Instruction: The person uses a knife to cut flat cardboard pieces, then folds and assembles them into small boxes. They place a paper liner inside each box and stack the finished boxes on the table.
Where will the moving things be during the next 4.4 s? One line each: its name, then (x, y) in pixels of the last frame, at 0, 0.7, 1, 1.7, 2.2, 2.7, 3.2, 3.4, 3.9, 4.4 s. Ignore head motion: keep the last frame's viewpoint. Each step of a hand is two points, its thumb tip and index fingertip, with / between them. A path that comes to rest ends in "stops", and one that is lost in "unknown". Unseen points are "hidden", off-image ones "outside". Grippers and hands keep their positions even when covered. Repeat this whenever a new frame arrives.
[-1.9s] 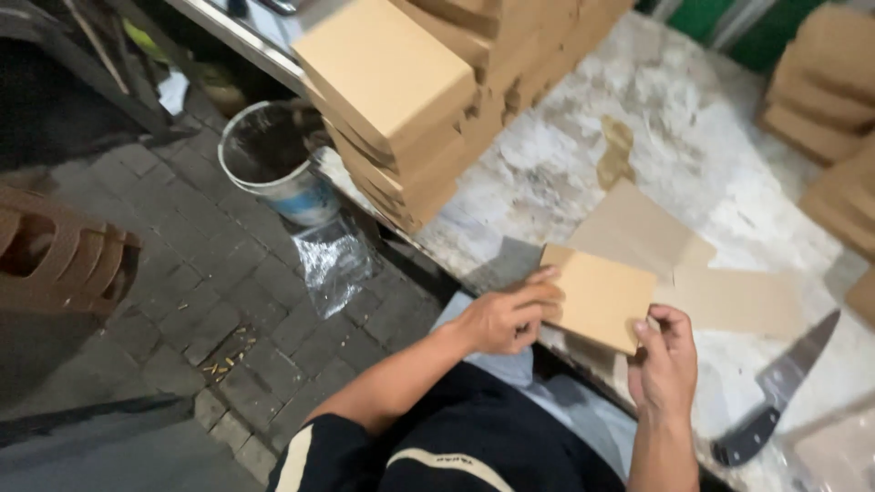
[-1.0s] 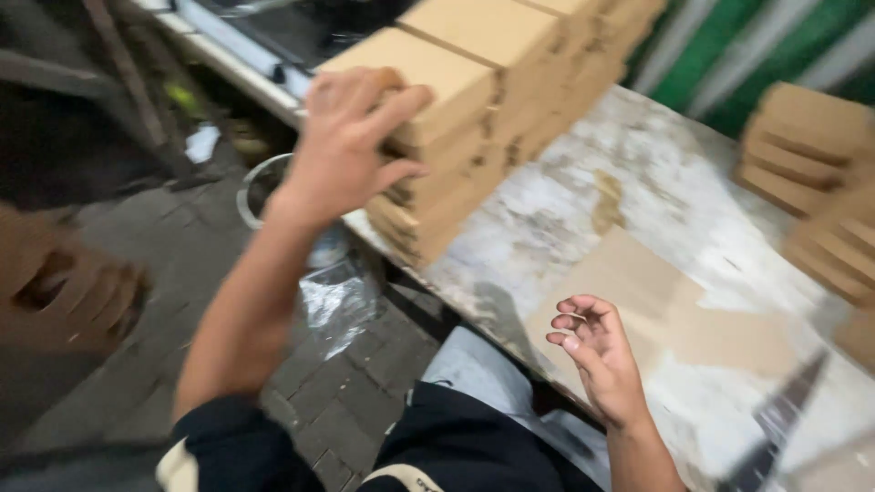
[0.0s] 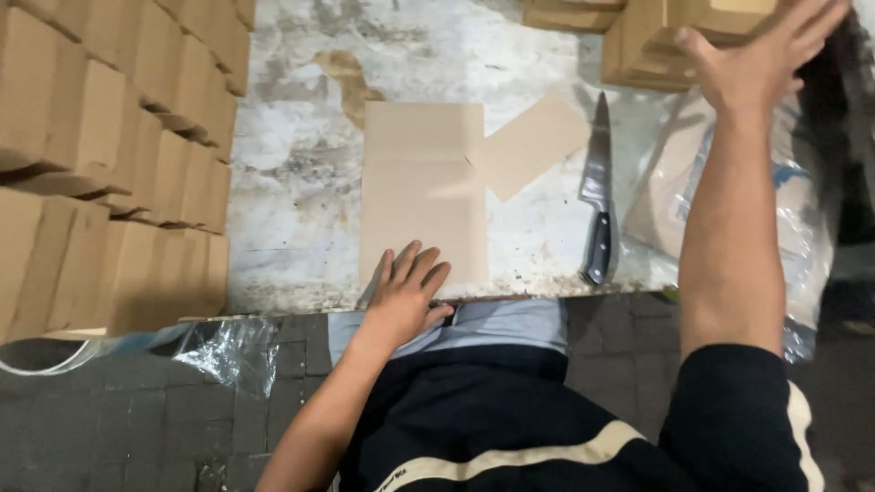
large brown paper sheet: (424, 198) (414, 209) (414, 218) (413, 226) (405, 225) (406, 218) (402, 216) (399, 215) (402, 206) (403, 201)
left hand: (450, 309)/(446, 268) (418, 313)/(428, 301) (392, 308)/(397, 302) (379, 290)/(371, 281) (373, 290)/(370, 299) (372, 289)/(367, 302) (368, 288)/(363, 303) (370, 289)/(357, 303) (370, 260)/(378, 245) (386, 272)/(378, 243)
right hand: (672, 27)/outside (469, 321)/(465, 245) (477, 308)/(463, 280) (474, 262)/(489, 227) (471, 259)/(497, 230) (474, 261)/(491, 244) (467, 254)/(483, 238) (465, 252)/(481, 237) (459, 260)/(487, 238) (458, 255)/(486, 237)

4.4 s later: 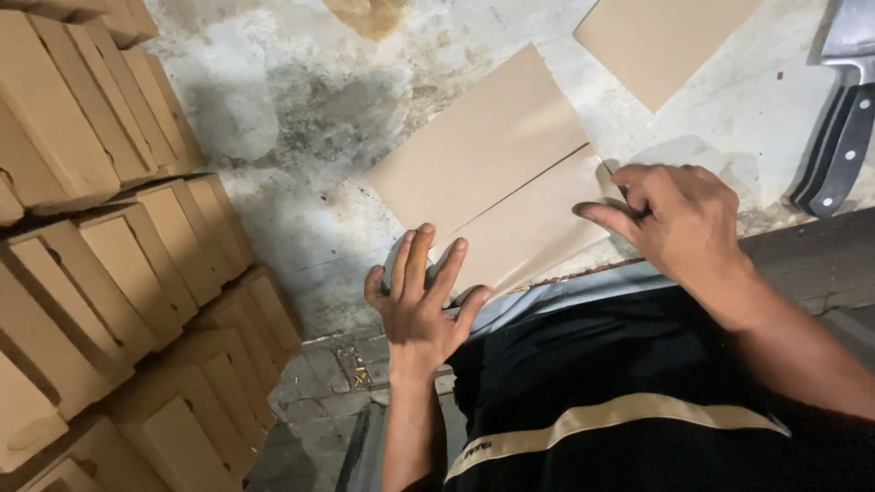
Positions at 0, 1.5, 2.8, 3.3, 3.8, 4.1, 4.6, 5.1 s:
large brown paper sheet: (489, 178) (522, 236) (541, 216) (544, 218) (540, 227) (549, 230) (508, 204) (387, 232)
black-handled kitchen knife: (848, 82) (848, 82) (848, 82) (848, 82) (848, 82) (848, 82) (848, 82) outside
left hand: (489, 288)/(464, 244) (487, 314)/(502, 298) (470, 283)/(452, 263) (502, 262)/(520, 231) (528, 285)/(502, 216) (505, 294)/(474, 232) (495, 278)/(424, 219) (446, 272)/(467, 266)
right hand: (581, 219)/(626, 185) (607, 297)/(609, 239) (619, 219)/(659, 217) (620, 220)/(653, 189) (531, 274)/(516, 195) (654, 245)/(658, 141) (786, 211)/outside (764, 219)/(851, 187)

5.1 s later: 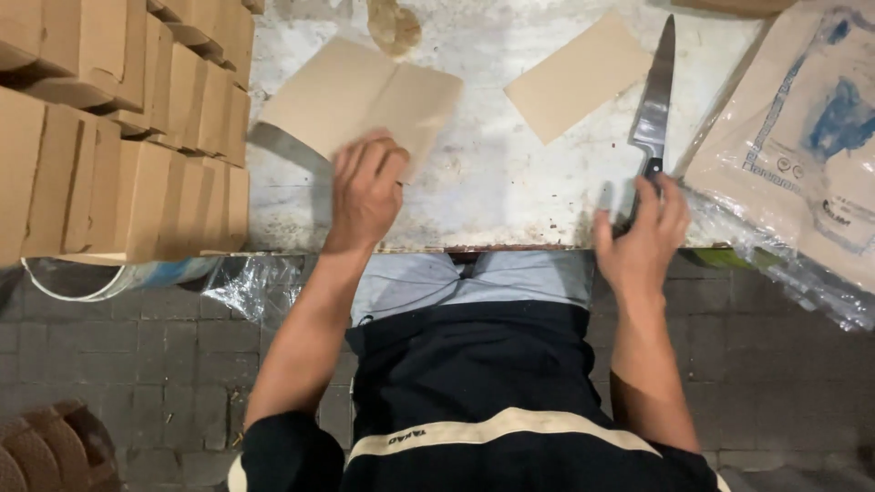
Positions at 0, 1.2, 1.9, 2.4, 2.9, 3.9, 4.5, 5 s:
large brown paper sheet: (362, 109) (427, 140) (449, 154) (424, 151) (406, 165) (408, 126) (413, 118) (451, 180)
black-handled kitchen knife: (652, 126) (578, 239) (491, 251) (497, 255) (493, 253) (473, 248) (474, 243) (528, 287)
left hand: (390, 162)/(405, 163) (398, 150)/(443, 119) (483, 166)/(507, 110) (482, 192)/(494, 144) (434, 270)/(441, 235) (465, 186)/(456, 142) (466, 192)/(447, 144) (502, 241)/(481, 191)
right hand: (602, 214)/(639, 181) (605, 300)/(605, 269) (525, 310)/(518, 281) (520, 306)/(512, 277) (517, 304)/(504, 275) (470, 293)/(460, 282) (467, 280)/(464, 278) (534, 336)/(537, 337)

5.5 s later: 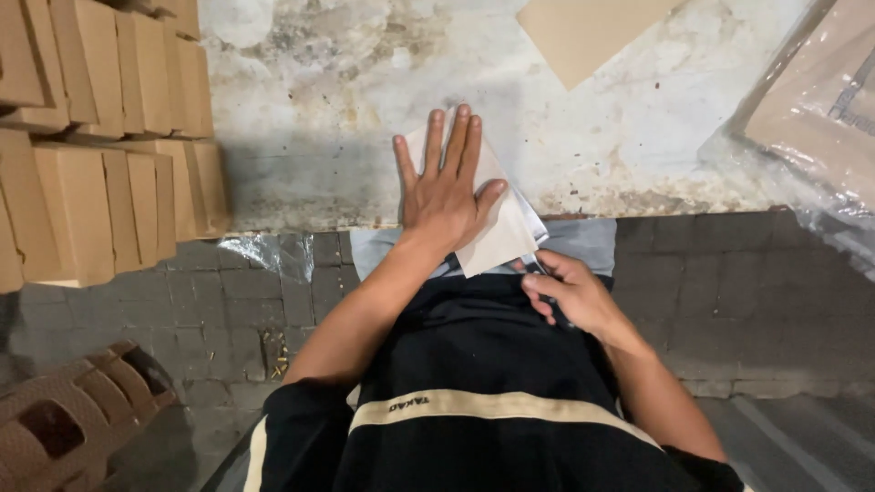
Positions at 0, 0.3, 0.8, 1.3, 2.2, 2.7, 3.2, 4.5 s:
large brown paper sheet: (472, 194) (477, 195) (473, 209) (466, 219) (458, 236) (535, 193) (535, 193) (517, 168)
black-handled kitchen knife: (530, 230) (560, 188) (562, 238) (542, 237) (597, 210) (635, 195) (676, 212) (659, 213)
brown paper liner: hidden hidden hidden hidden hidden (487, 113) outside (571, 8)
left hand: (506, 179)/(477, 120) (507, 183)/(473, 120) (479, 172)/(457, 120) (474, 176)/(461, 122) (468, 182)/(432, 109) (491, 16)/(484, 26) outside (480, 184)/(489, 162)
right hand: (526, 278)/(527, 280) (552, 251)/(545, 248) (568, 297)/(575, 305) (550, 293)/(556, 297) (555, 282)/(563, 272) (570, 261)/(587, 258) (595, 270)/(605, 266) (591, 270)/(598, 263)

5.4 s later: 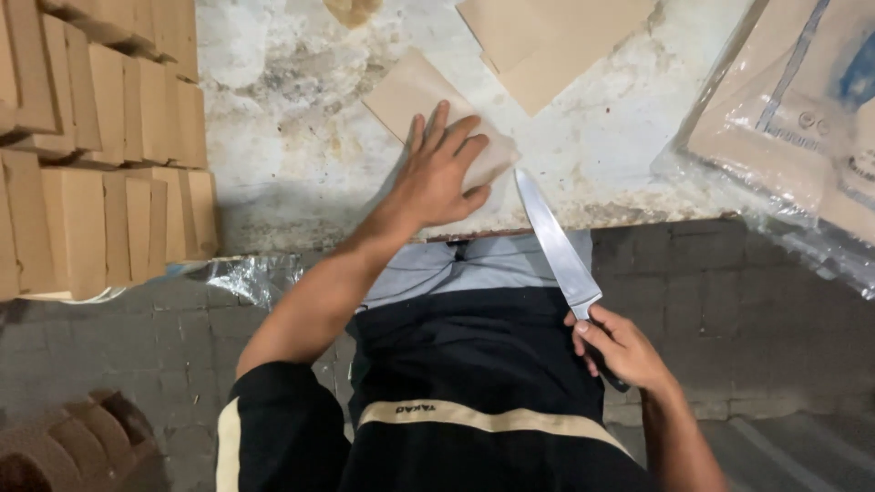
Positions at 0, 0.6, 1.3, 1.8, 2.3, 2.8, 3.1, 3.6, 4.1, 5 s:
large brown paper sheet: (435, 120) (434, 134) (413, 159) (414, 148) (414, 147) (440, 180) (451, 187) stops
black-handled kitchen knife: (571, 276) (557, 283) (522, 258) (504, 232) (513, 235) (524, 260) (507, 238) (507, 224) (504, 216) (637, 78)
left hand: (484, 188)/(485, 139) (471, 200)/(463, 200) (486, 196)/(465, 138) (483, 200)/(459, 138) (483, 204)/(460, 140) (492, 213)/(474, 144) (485, 195)/(463, 137) (484, 198)/(465, 138) (486, 201)/(469, 143) (465, 247)/(469, 236)
right hand: (579, 320)/(576, 336) (564, 328)/(567, 345) (526, 293)/(533, 313) (508, 266)/(517, 286) (522, 274)/(533, 297) (532, 301)/(538, 322) (502, 271)/(511, 298) (503, 264)/(507, 293) (501, 256)/(502, 285) (623, 172)/(650, 120)

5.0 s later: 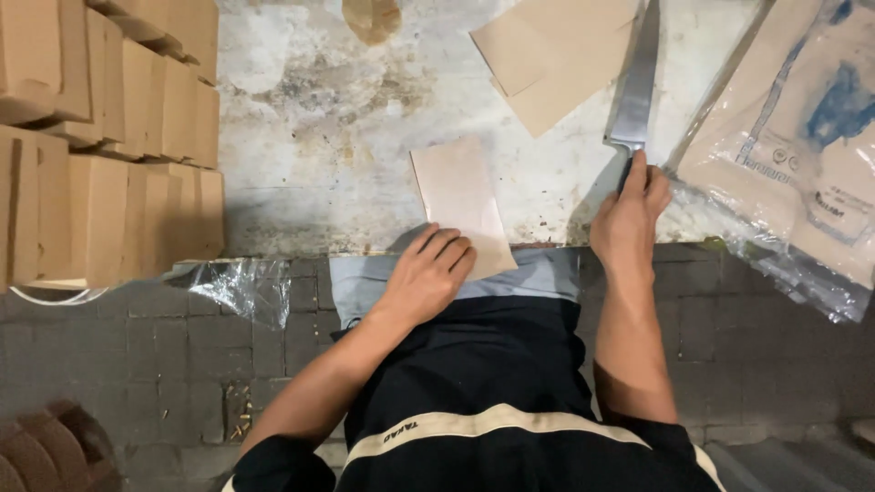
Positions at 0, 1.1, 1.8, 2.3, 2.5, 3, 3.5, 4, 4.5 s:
large brown paper sheet: (461, 208) (457, 175) (563, 67) stops
brown paper liner: (461, 208) (455, 176) (566, 61) (566, 61) (566, 61) (566, 61) (542, 67) (568, 112) (433, 198)
brown cardboard box with hinged lid: hidden outside (579, 187) (486, 197) (459, 199) (436, 181) (424, 175) stops
left hand: (469, 263)/(473, 253) (427, 196)/(447, 185) (516, 232)/(505, 132) (462, 248)/(449, 191) (415, 164)/(416, 156) (344, 94)/(349, 99) (362, 168)/(328, 134) (384, 162)/(399, 133) (390, 219)/(356, 178)
right hand: (617, 200)/(642, 154) outside (620, 229)/(644, 188) (510, 228)/(541, 176) (494, 244)/(521, 191) (568, 156)/(568, 130) (570, 125)/(580, 116) (547, 188)/(562, 168) (494, 156)/(471, 183)

